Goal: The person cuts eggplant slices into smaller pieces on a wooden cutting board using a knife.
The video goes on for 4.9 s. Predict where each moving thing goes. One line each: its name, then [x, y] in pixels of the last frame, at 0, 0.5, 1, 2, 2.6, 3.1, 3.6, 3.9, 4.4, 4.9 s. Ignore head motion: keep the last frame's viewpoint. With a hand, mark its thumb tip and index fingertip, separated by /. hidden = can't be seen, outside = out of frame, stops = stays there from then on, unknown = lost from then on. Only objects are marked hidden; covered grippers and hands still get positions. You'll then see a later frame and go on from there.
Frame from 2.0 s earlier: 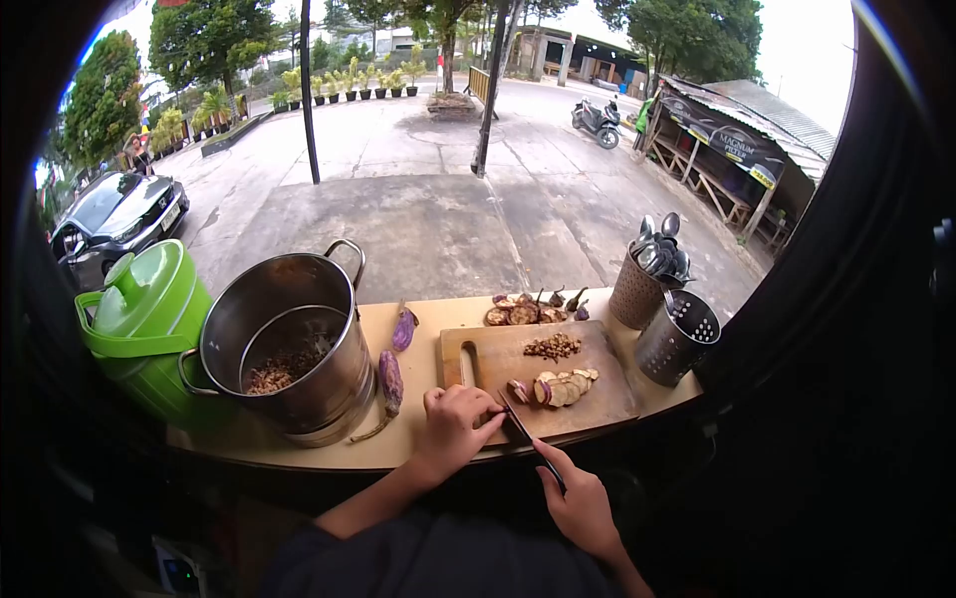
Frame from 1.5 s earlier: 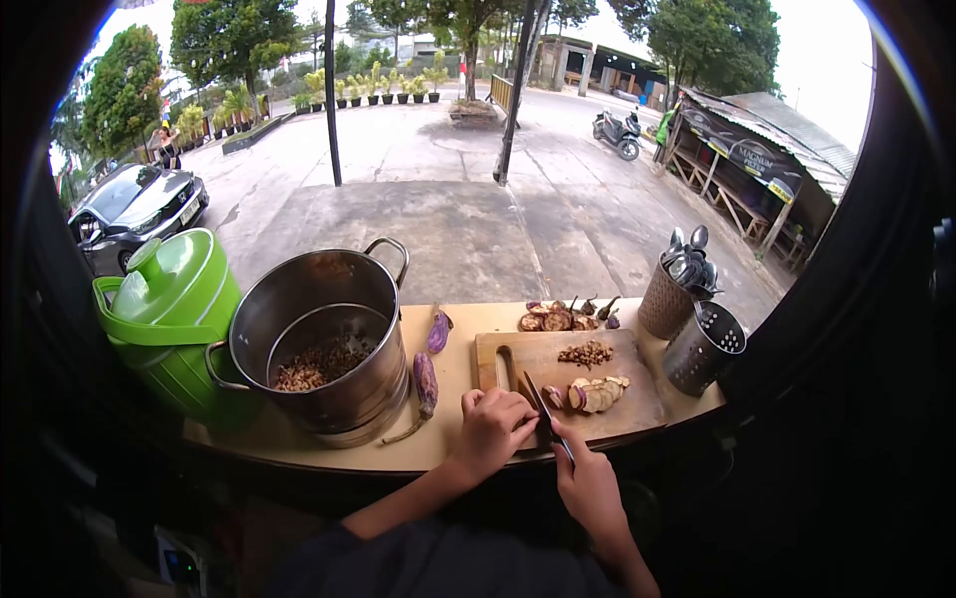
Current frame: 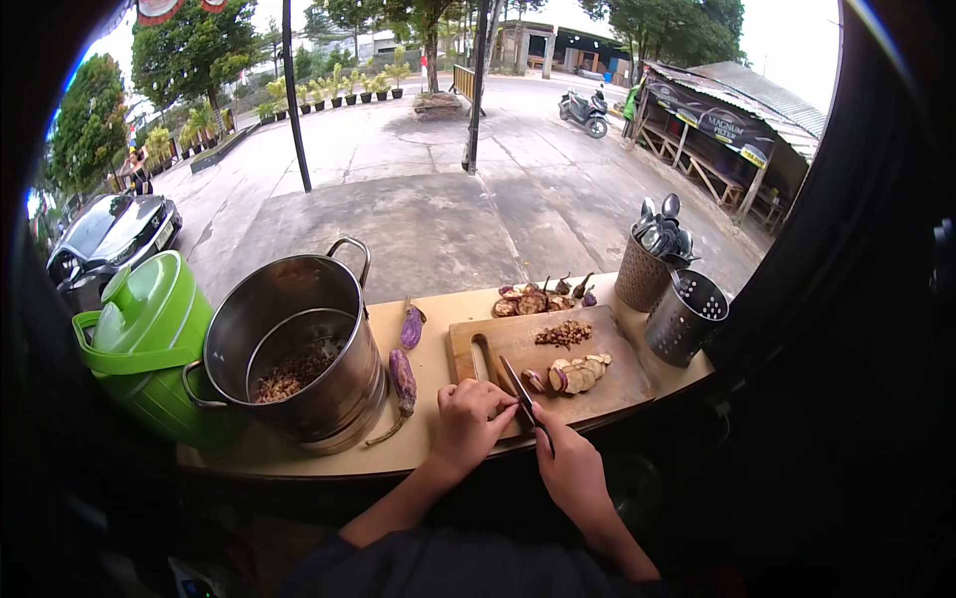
black-handled knife: [530, 405] [532, 413] [538, 411] [522, 406] [531, 411] [535, 426] [530, 415] [517, 397] [519, 400] [533, 422]
right hand: [537, 434]/[537, 406] [542, 439]/[539, 412] [543, 440]/[543, 408] [529, 434]/[529, 404] [538, 437]/[538, 411] [540, 454]/[541, 421] [533, 446]/[534, 417] [521, 422]/[523, 393] [527, 426]/[528, 397] [536, 448]/[538, 416]

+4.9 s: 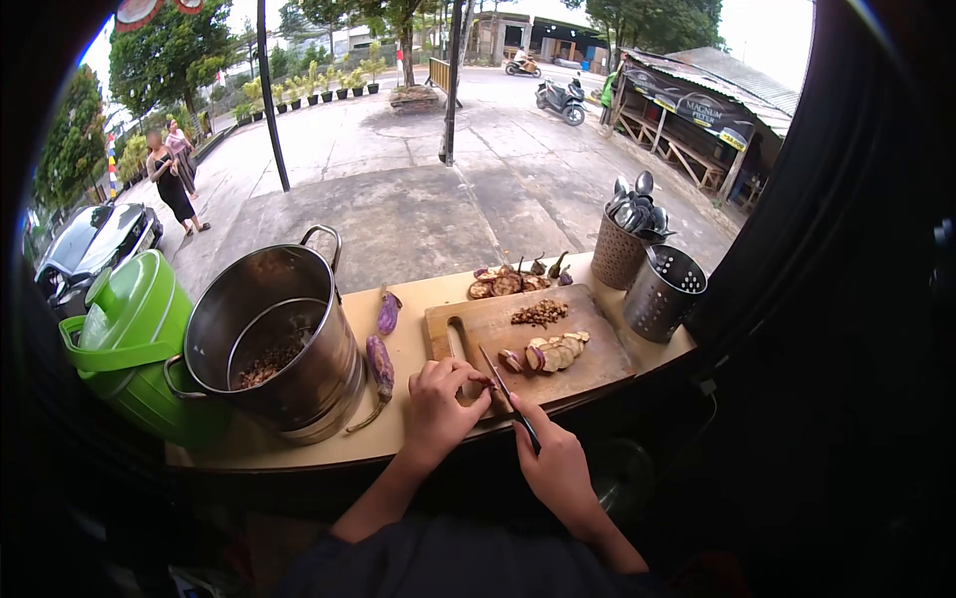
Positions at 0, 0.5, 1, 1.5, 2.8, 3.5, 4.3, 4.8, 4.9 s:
black-handled knife: [511, 401] [505, 398] [519, 391] [524, 406] [522, 414] [525, 416] [515, 412] stops
right hand: [515, 427]/[515, 394] [510, 431]/[510, 396] [525, 417]/[526, 386] [529, 433]/[530, 403] [527, 441]/[526, 408] [534, 446]/[532, 419] stops

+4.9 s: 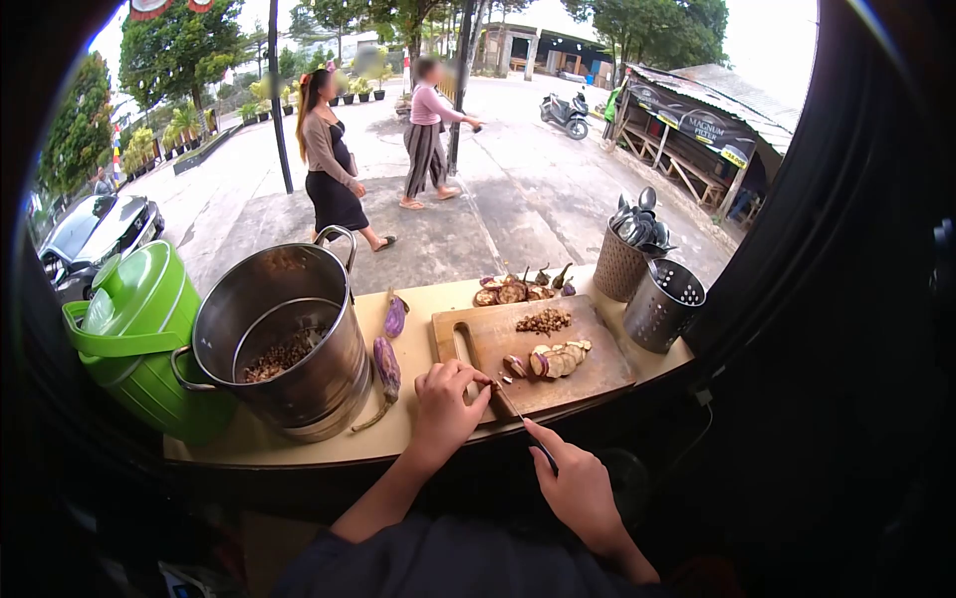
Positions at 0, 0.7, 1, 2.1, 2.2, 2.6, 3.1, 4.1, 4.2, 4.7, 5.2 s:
black-handled knife: [523, 420] [524, 412] [516, 405] [525, 414] [525, 414] [524, 415] [526, 413] [548, 421] [558, 427] [579, 427] [540, 436]
left hand: [487, 390]/[483, 383] [488, 390]/[483, 386] [488, 390]/[483, 386] [487, 391]/[483, 384] [488, 390]/[483, 383] [487, 389]/[484, 384] [489, 389]/[485, 383] [507, 406]/[517, 388] [503, 401]/[510, 383] [510, 361]/[515, 350] [504, 356]/[496, 346]
right hand: [532, 451]/[530, 419] [532, 439]/[531, 415] [526, 436]/[523, 410] [532, 444]/[530, 413] [533, 444]/[531, 414] [532, 445]/[530, 418] [536, 441]/[532, 413] [560, 453]/[551, 426] [571, 460]/[563, 430] [585, 457]/[590, 430] [550, 465]/[545, 436]

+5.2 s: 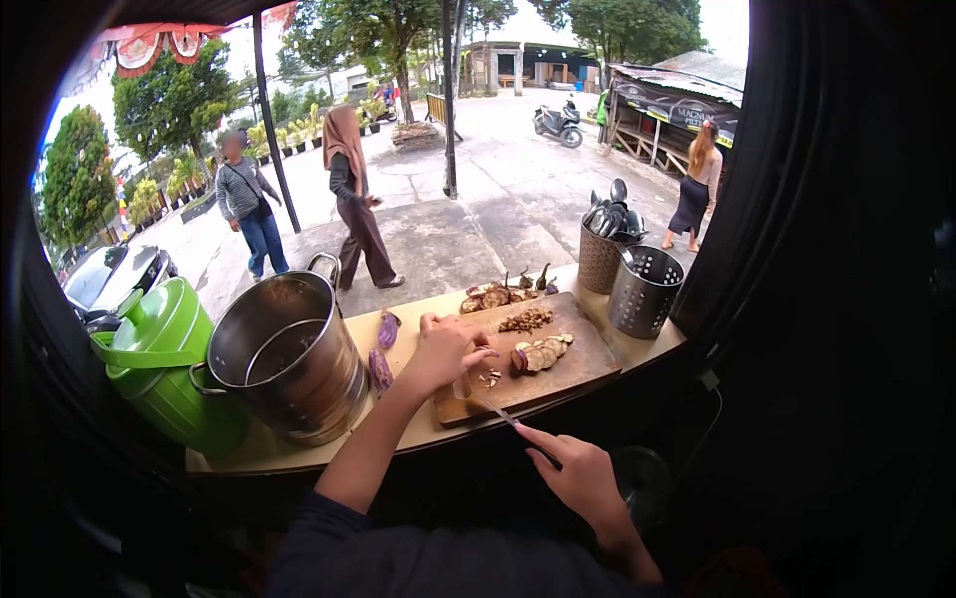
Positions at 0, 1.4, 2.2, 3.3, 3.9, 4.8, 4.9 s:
black-handled knife: [517, 425] [516, 406] [516, 405] [537, 400] [527, 412] stops
left hand: [486, 356]/[479, 347] [475, 382]/[467, 376] [477, 384]/[469, 378] [486, 390]/[481, 379] [488, 386]/[483, 379] [491, 394]/[486, 382] [491, 395]/[487, 383]
right hand: [531, 452]/[521, 424] [525, 431]/[525, 406] [527, 427]/[523, 400] [544, 424]/[544, 399] [538, 439]/[537, 411] stops

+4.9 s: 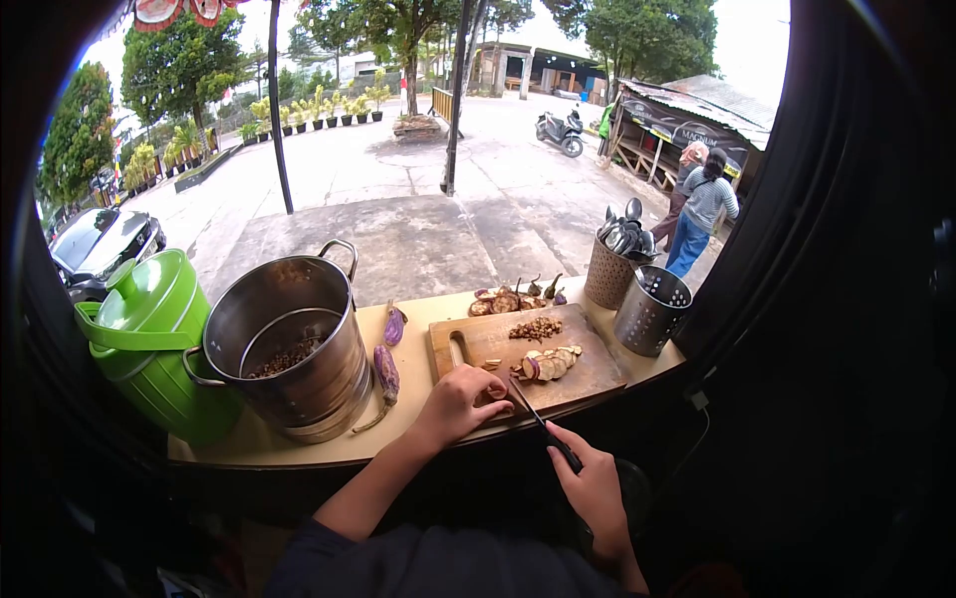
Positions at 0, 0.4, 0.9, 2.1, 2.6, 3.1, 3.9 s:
black-handled knife: [544, 423] [540, 424] [535, 426] [532, 417] [535, 418] [521, 409] [533, 419]
right hand: [550, 449]/[551, 423] [547, 452]/[549, 424] [543, 453]/[541, 425] [543, 447]/[540, 422] [547, 447]/[543, 422] [532, 438]/[528, 414] [545, 449]/[540, 423]

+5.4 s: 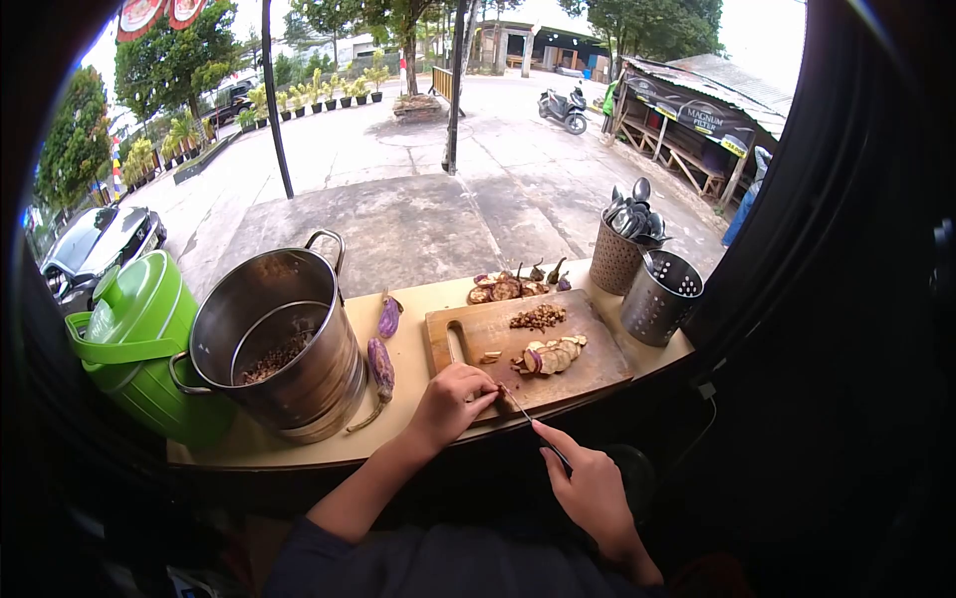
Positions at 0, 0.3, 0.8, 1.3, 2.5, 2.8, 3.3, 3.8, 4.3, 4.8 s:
black-handled knife: [532, 420] [522, 408] [530, 415] [521, 405] [525, 408] [526, 408] [529, 415] [520, 406] [528, 413] [517, 402]
right hand: [543, 453]/[539, 423] [532, 439]/[528, 414] [543, 445]/[539, 419] [532, 436]/[528, 410] [537, 440]/[533, 415] [539, 439]/[536, 416] [544, 449]/[538, 419] [531, 435]/[527, 409] [539, 444]/[535, 415] [530, 430]/[524, 403]

